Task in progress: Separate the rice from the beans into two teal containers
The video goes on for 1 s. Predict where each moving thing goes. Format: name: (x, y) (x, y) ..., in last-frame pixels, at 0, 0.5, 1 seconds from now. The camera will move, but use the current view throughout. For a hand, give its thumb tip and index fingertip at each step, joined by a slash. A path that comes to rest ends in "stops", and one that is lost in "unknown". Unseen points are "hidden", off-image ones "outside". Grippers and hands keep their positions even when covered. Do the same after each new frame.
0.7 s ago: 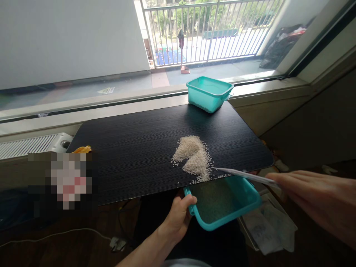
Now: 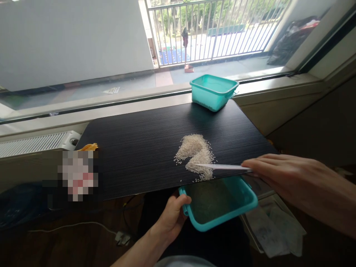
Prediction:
teal container for rice: (219, 202) (220, 204) (209, 203)
white slotted scraper: (224, 168) (221, 189) (200, 176)
left hand: (191, 198)/(191, 193) (191, 198)/(192, 192) (181, 200)/(184, 192)
right hand: (263, 175)/(244, 172) (260, 192)/(240, 189) (233, 179)/(218, 179)

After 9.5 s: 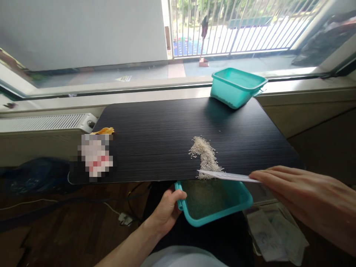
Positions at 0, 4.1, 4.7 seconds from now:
teal container for rice: (214, 201) (225, 200) (225, 202)
white slotted scraper: (228, 177) (231, 154) (234, 169)
pile of white rice: (205, 156) (204, 162) (202, 163)
left hand: (186, 194)/(188, 189) (198, 193)/(198, 189) (197, 193)/(197, 188)
right hand: (276, 190)/(250, 185) (266, 166)/(255, 167) unknown

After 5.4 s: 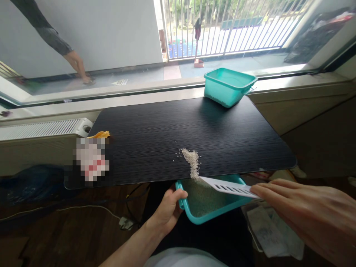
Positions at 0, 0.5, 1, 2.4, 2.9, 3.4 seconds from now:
teal container for rice: (215, 200) (206, 197) (206, 197) (195, 197) (226, 171) (263, 139)
white slotted scraper: (229, 188) (175, 133) (197, 163) (194, 203) (234, 204) outside
pile of white rice: (192, 162) (189, 160) (194, 195) hidden hidden (266, 140)
left hand: (188, 192)/(188, 186) (178, 193)/(178, 185) (178, 192)/(180, 182) (167, 196)/(169, 189) unknown
right hand: (279, 200)/(249, 194) (197, 126)/(196, 134) (221, 159)/(211, 164) (226, 205)/(210, 200) (298, 236)/(269, 221) outside

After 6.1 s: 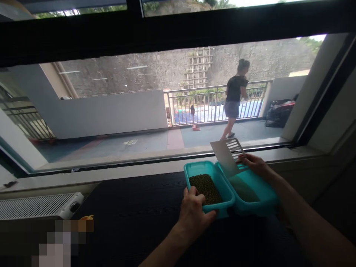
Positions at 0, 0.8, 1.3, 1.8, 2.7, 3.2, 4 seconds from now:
teal container of green beans: (208, 188) (211, 180) stops
white slotted scraper: (229, 156) (228, 165) (227, 171) (227, 171) (227, 171) (227, 171) hidden
smartphone: (56, 251) (56, 251) (56, 251) (54, 263) (65, 218) (112, 186) (99, 196)
yellow cloth: (86, 219) (86, 219) (86, 219) (86, 219) (86, 219) (86, 219) (63, 252)
small white paper pad: hidden hidden hidden hidden (105, 211) (163, 226) (139, 226)
left hand: (215, 210)/(206, 210) (182, 217)/(178, 203) (108, 256)/(111, 242) outside (77, 220)/(44, 206) (116, 195)/(106, 176) (55, 265)/(63, 248)

